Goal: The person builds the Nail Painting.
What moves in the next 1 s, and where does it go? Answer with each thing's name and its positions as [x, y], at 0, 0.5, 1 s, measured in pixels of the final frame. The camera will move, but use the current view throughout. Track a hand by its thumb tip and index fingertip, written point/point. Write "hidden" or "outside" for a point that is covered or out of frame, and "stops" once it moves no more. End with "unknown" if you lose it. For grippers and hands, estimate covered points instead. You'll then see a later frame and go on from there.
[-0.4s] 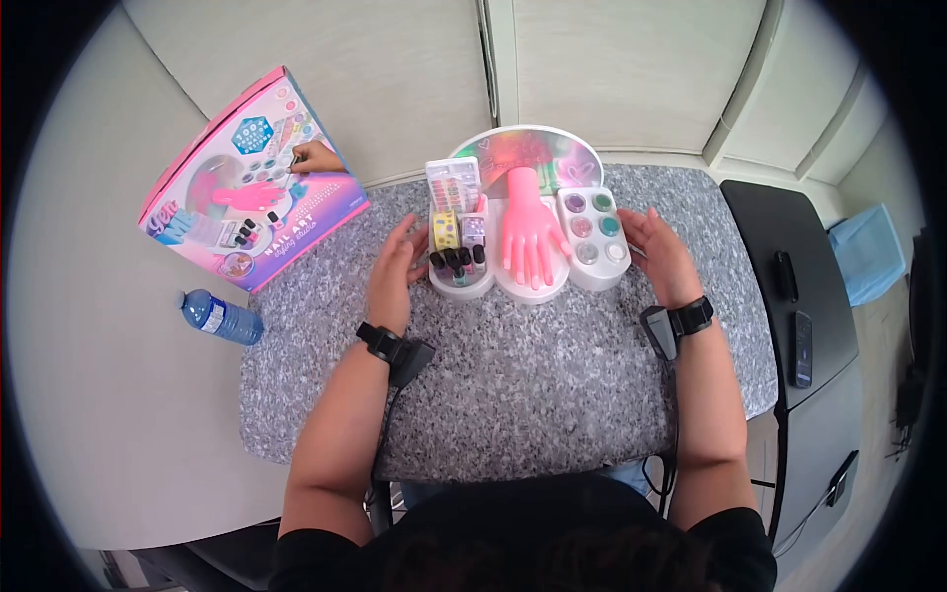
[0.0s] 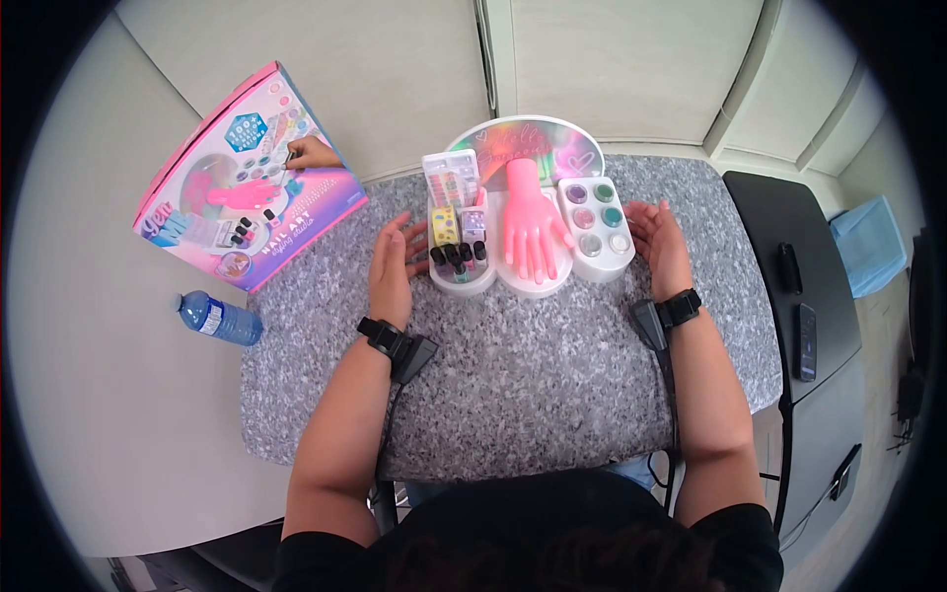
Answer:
left hand: [394, 224]/[407, 207] [370, 225]/[388, 211] [365, 229]/[378, 219]
right hand: [663, 196]/[626, 200] [681, 196]/[641, 198] [679, 201]/[646, 202]

